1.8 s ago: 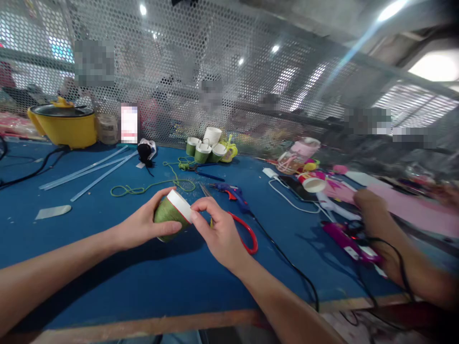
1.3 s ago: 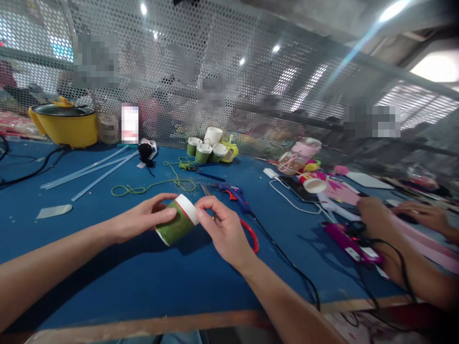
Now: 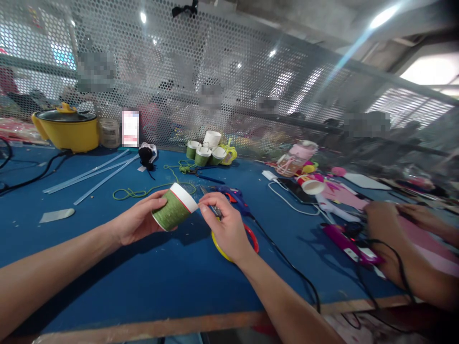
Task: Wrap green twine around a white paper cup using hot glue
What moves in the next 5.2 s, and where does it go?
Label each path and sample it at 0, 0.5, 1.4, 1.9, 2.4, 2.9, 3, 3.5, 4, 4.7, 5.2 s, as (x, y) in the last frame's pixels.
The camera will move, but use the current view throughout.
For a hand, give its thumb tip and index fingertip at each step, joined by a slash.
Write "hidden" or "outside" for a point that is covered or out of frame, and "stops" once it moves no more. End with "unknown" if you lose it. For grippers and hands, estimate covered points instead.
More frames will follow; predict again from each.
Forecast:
twine-wrapped paper cup: (174, 207) (188, 210) (178, 214) (177, 210) (171, 234) (172, 232) (172, 232) (176, 245) (170, 208) (169, 217) (168, 216)
blue hot glue gun: (232, 196) (232, 196) (232, 196) (232, 196) (232, 196) (232, 196) (232, 196) (232, 196) (230, 187) (216, 203) (214, 206)
loose green twine: (156, 188) (156, 188) (156, 188) (156, 188) (159, 195) (177, 192) (177, 193) (177, 189) stops
left hand: (170, 198)/(177, 192) (154, 196)/(159, 180) (163, 211)/(178, 184) (171, 230)/(180, 199) (168, 191)/(168, 194) (174, 180)/(177, 172) (173, 185)/(177, 175) (166, 261)/(182, 220) (174, 205)/(178, 198) (171, 204)/(169, 204) (171, 203)/(168, 205)
right hand: (203, 204)/(201, 209) (195, 210)/(193, 214) (179, 229)/(178, 210) (189, 212)/(192, 195) (181, 245)/(177, 216) (184, 199)/(178, 199) (184, 198)/(177, 199) (231, 181)/(227, 189) (233, 196)/(234, 193) (211, 220)/(224, 230) (211, 220)/(220, 227)

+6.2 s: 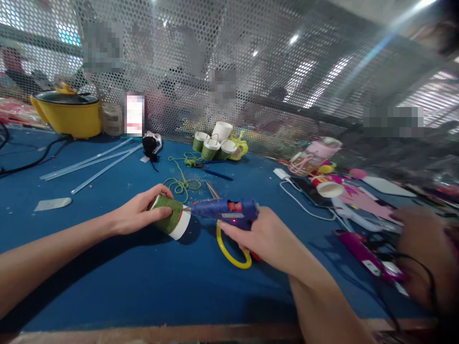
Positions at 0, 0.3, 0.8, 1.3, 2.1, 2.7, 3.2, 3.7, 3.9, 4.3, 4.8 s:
left hand: (172, 209)/(172, 202) (171, 214)/(173, 204) (169, 214)/(173, 202) (170, 208)/(171, 200) (169, 218)/(175, 203) (169, 221)/(177, 206) (169, 222)/(178, 207) (171, 210)/(171, 198) (172, 205)/(170, 198) (171, 209)/(170, 199) (171, 219)/(176, 203)
right hand: (219, 222)/(230, 231) (222, 224)/(231, 235) (222, 224)/(229, 232) (221, 231)/(231, 239) (225, 220)/(231, 229) (226, 219)/(230, 224) (226, 219)/(230, 225) (223, 226)/(231, 234) (223, 231)/(230, 237) (225, 225)/(230, 231) (224, 218)/(237, 231)

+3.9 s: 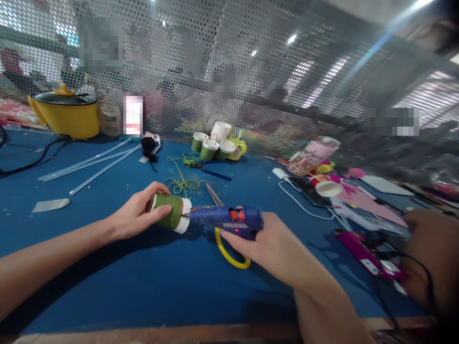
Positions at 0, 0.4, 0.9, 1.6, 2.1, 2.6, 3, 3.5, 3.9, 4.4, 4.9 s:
twine-wrapped paper cup: (171, 212) (172, 214) (174, 217) (188, 245) (188, 250) (183, 229) (182, 221) (182, 221) (182, 221) (178, 227) (179, 229)
blue hot glue gun: (232, 219) (234, 215) (234, 209) (237, 183) (236, 189) stops
loose green twine: (181, 183) (181, 183) (181, 183) (181, 183) (181, 183) (172, 186) (174, 187) (178, 185) (184, 186) (186, 191) (186, 192)
left hand: (170, 206)/(169, 198) (170, 209)/(169, 200) (169, 220)/(174, 203) (180, 252)/(189, 225) (182, 250)/(187, 230) (179, 235)/(184, 213) (171, 188)/(167, 171) (148, 172)/(142, 181) (177, 211)/(177, 185) (177, 239)/(186, 214) (176, 240)/(186, 215)
right hand: (222, 231)/(229, 237) (223, 225)/(228, 231) (222, 218)/(235, 231) (236, 182)/(241, 194) (184, 183)/(179, 181) (174, 186)/(175, 188) (181, 178)/(182, 180) (203, 169)/(203, 173) (213, 178)/(213, 182) (196, 216)/(200, 222) (193, 216)/(199, 219)

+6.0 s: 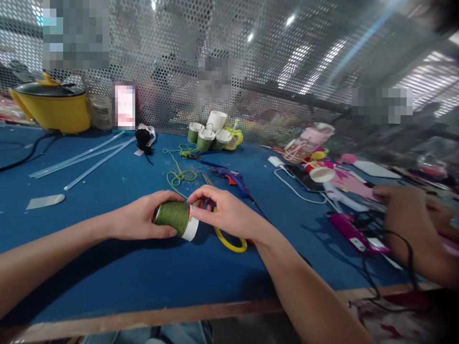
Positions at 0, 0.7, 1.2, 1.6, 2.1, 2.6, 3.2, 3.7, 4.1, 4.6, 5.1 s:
left hand: (175, 229)/(184, 205) (186, 229)/(183, 205) (183, 221)/(184, 206) (181, 221)/(183, 207) (180, 229)/(184, 207) (181, 221)/(184, 206) (180, 225)/(183, 204) (181, 225)/(183, 204) (181, 224)/(186, 204) (185, 222)/(186, 202) (183, 227)/(188, 209)
right hand: (191, 210)/(188, 205) (190, 213)/(187, 207) (189, 214)/(187, 209) (189, 215)/(187, 208) (188, 217)/(186, 208) (189, 216)/(185, 208) (190, 217)/(185, 204) (189, 220)/(184, 204) (195, 213)/(188, 201) (192, 209)/(188, 201) (190, 200)/(193, 206)

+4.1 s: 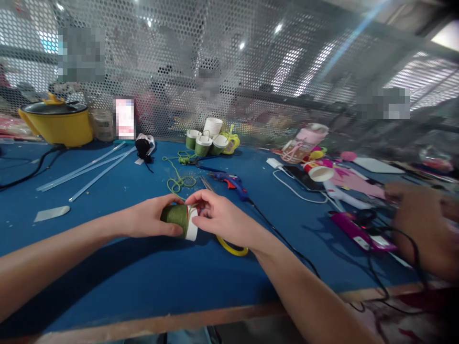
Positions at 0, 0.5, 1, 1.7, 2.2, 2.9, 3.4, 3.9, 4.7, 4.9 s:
twine-wrapped paper cup: (179, 221) (181, 219) (182, 225) (179, 221) (186, 237) (177, 215) (176, 214) (174, 209) stops
blue hot glue gun: (231, 182) (231, 182) (231, 182) (231, 182) (231, 182) (231, 182) (230, 179) (223, 179) (220, 202) (221, 202)
left hand: (181, 229)/(186, 210) (185, 228)/(186, 208) (183, 232)/(188, 215) (184, 228)/(187, 213) (186, 246)/(191, 220) (182, 224)/(182, 202) (179, 224)/(181, 202) (179, 218)/(176, 197) (178, 218)/(174, 202) (178, 219)/(174, 202)
right hand: (194, 219)/(187, 206) (192, 214)/(187, 206) (189, 206)/(191, 212) (193, 200)/(197, 206) (190, 198)/(181, 201) (231, 169)/(229, 171) (236, 186)/(237, 180) (214, 198)/(215, 198) (216, 217)/(231, 227) (216, 216)/(228, 226)

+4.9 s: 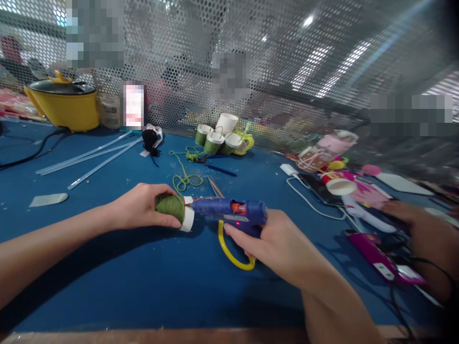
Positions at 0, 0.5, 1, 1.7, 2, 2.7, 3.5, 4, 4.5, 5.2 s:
twine-wrapped paper cup: (175, 211) (176, 213) (176, 216) (177, 218) (176, 216) (176, 214) (176, 217) (177, 216) (176, 216) (180, 226)
blue hot glue gun: (235, 212) (235, 214) (238, 212) (240, 213) (239, 217) (236, 225) (235, 210) (231, 203) (239, 171) (224, 176)
left hand: (180, 222)/(178, 201) (180, 226)/(179, 201) (178, 232)/(183, 201) (177, 235)/(183, 202) (179, 231)/(181, 201) (179, 230)/(180, 201) (179, 234)/(183, 202) (179, 234)/(182, 203) (178, 232)/(183, 202) (180, 244)/(187, 210)
right hand: (224, 224)/(237, 238) (226, 225)/(236, 237) (228, 224)/(246, 242) (231, 226)/(247, 245) (231, 230)/(242, 243) (232, 238)/(246, 253) (228, 222)/(247, 241) (223, 216)/(237, 230) (236, 173)/(238, 184) (224, 178)/(220, 190)

